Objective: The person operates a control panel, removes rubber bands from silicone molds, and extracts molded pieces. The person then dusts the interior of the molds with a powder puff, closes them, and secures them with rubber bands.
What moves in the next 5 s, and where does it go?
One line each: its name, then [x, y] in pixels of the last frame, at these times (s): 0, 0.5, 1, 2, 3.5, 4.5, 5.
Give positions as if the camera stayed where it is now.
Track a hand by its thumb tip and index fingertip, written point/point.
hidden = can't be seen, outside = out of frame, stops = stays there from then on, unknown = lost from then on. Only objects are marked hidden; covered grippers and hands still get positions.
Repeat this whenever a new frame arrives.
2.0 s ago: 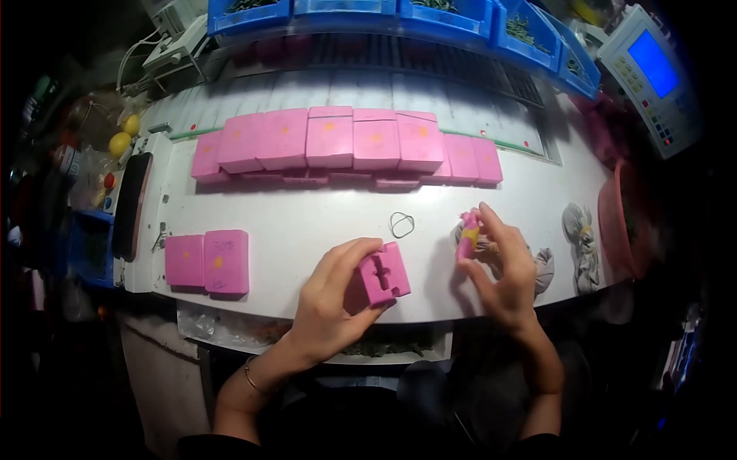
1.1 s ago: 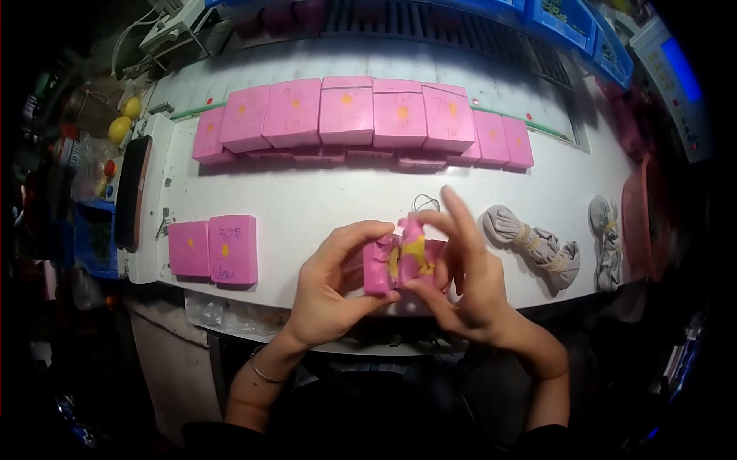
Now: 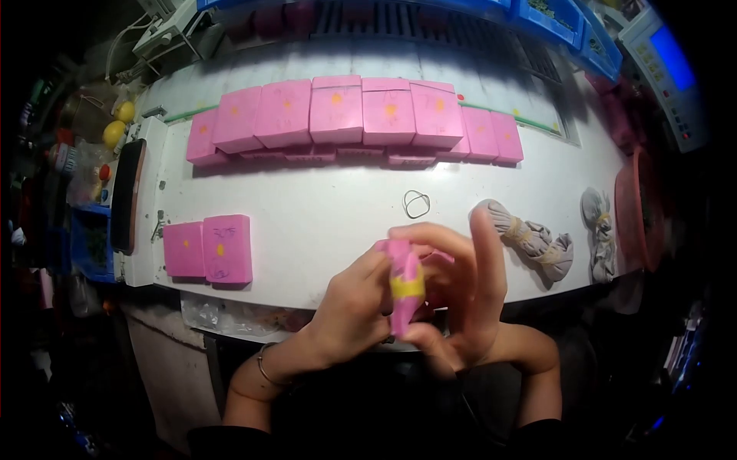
pink silicone mold with round hole: [385, 255] [389, 269] [392, 268] [414, 277] [401, 269] [387, 265] [387, 265]
pink and yellow mold insert: [404, 287] [418, 254] [412, 264] hidden hidden hidden hidden
dark rubber band: [416, 204] [416, 204] [416, 204] [416, 204] [416, 204] [412, 241] [467, 255]
left hand: [410, 314]/[423, 257] [403, 304]/[395, 231] [401, 303]/[394, 230] [424, 293]/[411, 240] [399, 294]/[394, 235] [404, 252]/[395, 239] [400, 296]/[383, 265]
right hand: [393, 337]/[488, 195] [421, 285]/[457, 196] [418, 296]/[424, 216] [421, 321]/[425, 257] [406, 285]/[412, 243] [423, 251]/[417, 212] [443, 287]/[471, 273]

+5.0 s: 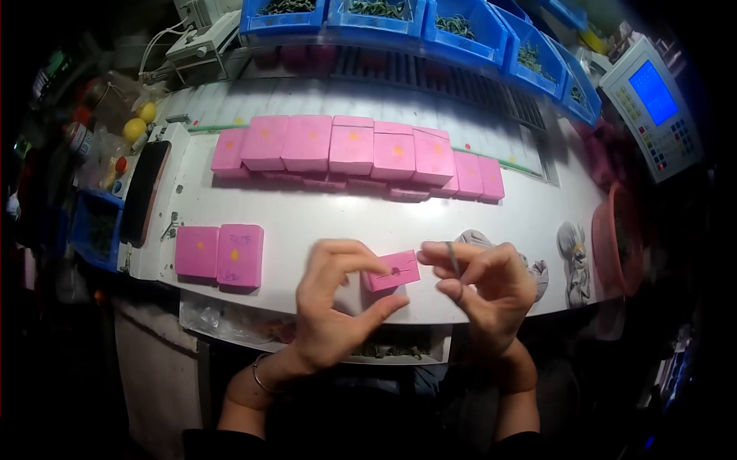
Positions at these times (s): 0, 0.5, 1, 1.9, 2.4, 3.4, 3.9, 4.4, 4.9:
pink silicone mold with round hole: [391, 271] [394, 272] [392, 292] [393, 297] [397, 295] [223, 155] [191, 81] [201, 78] hidden
dark rubber band: [454, 263] [444, 280] [424, 290] [415, 292] [378, 285] hidden hidden hidden hidden
left hand: [399, 297]/[389, 268] [388, 287]/[385, 239] [399, 312]/[401, 267] [393, 314]/[402, 278] [388, 315]/[390, 265] [211, 159]/[236, 156] [196, 88]/[182, 82] [210, 84]/[195, 84] [250, 114]/[246, 104]
right hand: [436, 285]/[457, 273] [429, 295]/[432, 254] [411, 306]/[416, 266] [408, 309]/[410, 275] [437, 314]/[434, 263] [363, 261]/[358, 230] [364, 256]/[355, 243] [371, 247]/[360, 240] [371, 250]/[366, 244]

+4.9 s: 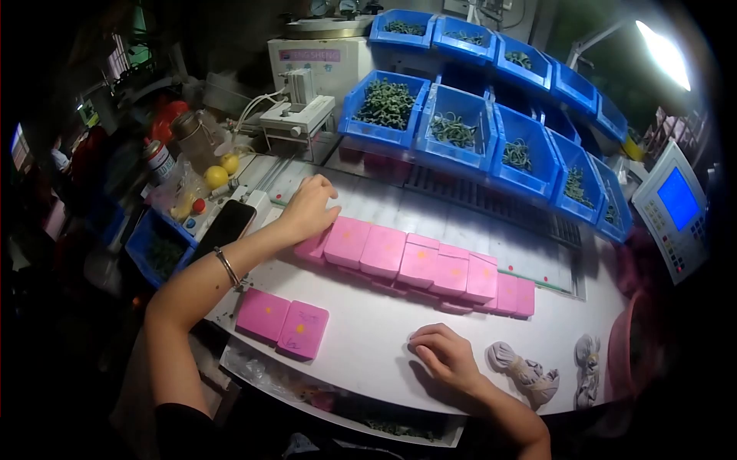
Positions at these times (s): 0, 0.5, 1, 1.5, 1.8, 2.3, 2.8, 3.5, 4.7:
pink silicone mold with blue writing: [303, 329] [303, 329] [303, 329] [352, 328] [405, 325] [428, 355] [438, 362] [442, 370] [426, 384]
square pink silicone mold with yellow dot: [263, 314] [263, 314] [263, 314] [312, 312] [369, 320] stops
left hand: [335, 209]/[331, 197] [327, 214]/[332, 209] [280, 335]/[275, 278] [330, 352]/[330, 299] [375, 352]/[374, 299] [414, 333]/[430, 333] [424, 342]/[452, 351] [427, 350]/[453, 358] [426, 345]/[455, 374]
right hand: [418, 349]/[414, 343] [416, 353]/[412, 349] [410, 353]/[408, 337] [392, 355]/[396, 310] [402, 360]/[413, 304] [422, 384]/[442, 324] [437, 387]/[458, 335] [429, 395]/[454, 366] [456, 359]/[458, 350]

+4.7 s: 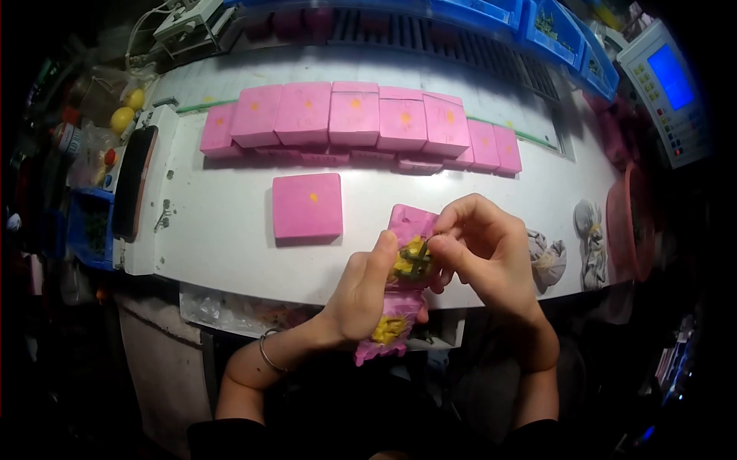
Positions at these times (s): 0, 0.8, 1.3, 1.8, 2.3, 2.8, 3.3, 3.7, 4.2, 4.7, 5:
pink silicone mold with blue writing: [400, 282] [389, 276] [416, 287] [400, 278] [395, 279] [377, 275] [380, 336] [385, 330] [368, 322] [362, 314] [355, 316]
green branched wax piece: [415, 260] [404, 254] [422, 287] [418, 274] [411, 277] [444, 294] [430, 305] [427, 299] [410, 287] [408, 275] [404, 280]
left hand: [383, 224]/[439, 260] [388, 233]/[405, 270] [396, 257]/[425, 211] [401, 252]/[428, 220] [388, 229]/[427, 232] [346, 210]/[396, 216] [408, 328]/[420, 286] [401, 317]/[417, 288] [390, 303]/[398, 277] [384, 296]/[387, 244] [382, 297]/[388, 251]
right hand: [433, 238]/[434, 224] [414, 265]/[428, 249] [452, 227]/[418, 249] [440, 256]/[433, 244] [426, 272]/[431, 267] [462, 285]/[462, 273] [449, 313]/[464, 288] [440, 311]/[457, 285] [428, 300]/[439, 276] [425, 296]/[433, 269] [422, 298]/[431, 275]

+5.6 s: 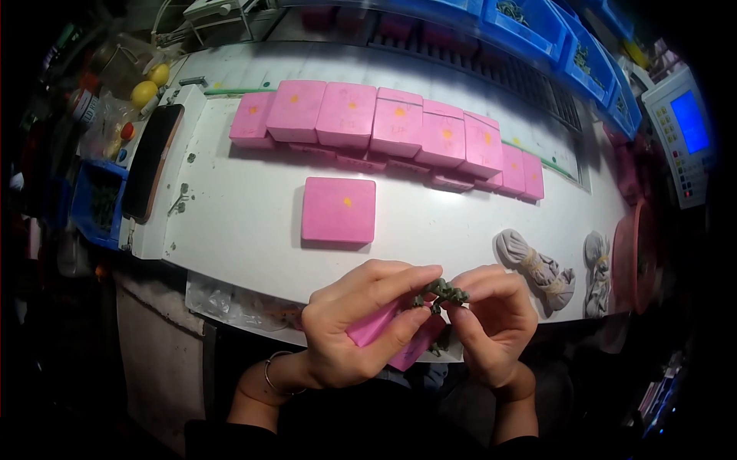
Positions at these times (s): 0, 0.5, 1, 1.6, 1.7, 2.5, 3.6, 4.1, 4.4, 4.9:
pink silicone mold with blue writing: [394, 330] [394, 331] [390, 338] [385, 334] [371, 318] [396, 294] [452, 275] [450, 269] [453, 268] [447, 270]
green branched wax piece: [441, 296] [442, 297] [441, 307] [427, 290] [402, 226] hidden hidden hidden hidden hidden
gray cloth powder puff: [537, 268] [537, 268] [537, 268] [537, 268] [537, 268] [537, 268] [518, 254] [495, 247] [499, 248] [492, 251]

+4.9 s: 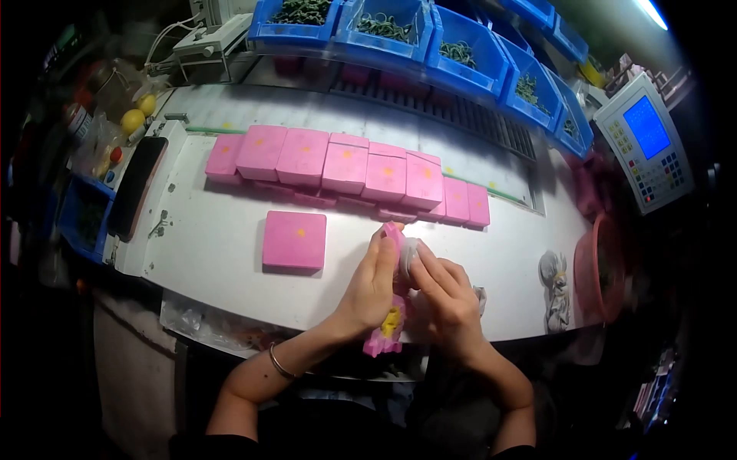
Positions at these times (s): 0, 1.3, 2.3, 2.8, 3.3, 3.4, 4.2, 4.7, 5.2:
pink silicone mold with blue writing: [389, 290] [394, 295] [392, 303] [383, 296] [387, 293] [387, 292] [387, 298] [388, 301] [398, 262]
gray cloth powder puff: [427, 270] [431, 272] [430, 278] [455, 270] [454, 276] [451, 273] [422, 279] [421, 267] [410, 297]
left hand: [385, 237]/[403, 226] [391, 241]/[405, 225] [390, 236]/[409, 234] [376, 237]/[402, 240] [375, 236]/[404, 238] [375, 235]/[404, 238] [377, 236]/[400, 230] [385, 242]/[410, 240] [387, 223]/[401, 223]
right hand: [427, 294]/[417, 258] [431, 298]/[419, 258] [415, 308]/[412, 279] [448, 295]/[439, 262] [466, 304]/[456, 265] [461, 306]/[450, 265] [419, 306]/[404, 273] [427, 305]/[413, 261] [429, 334]/[402, 294]

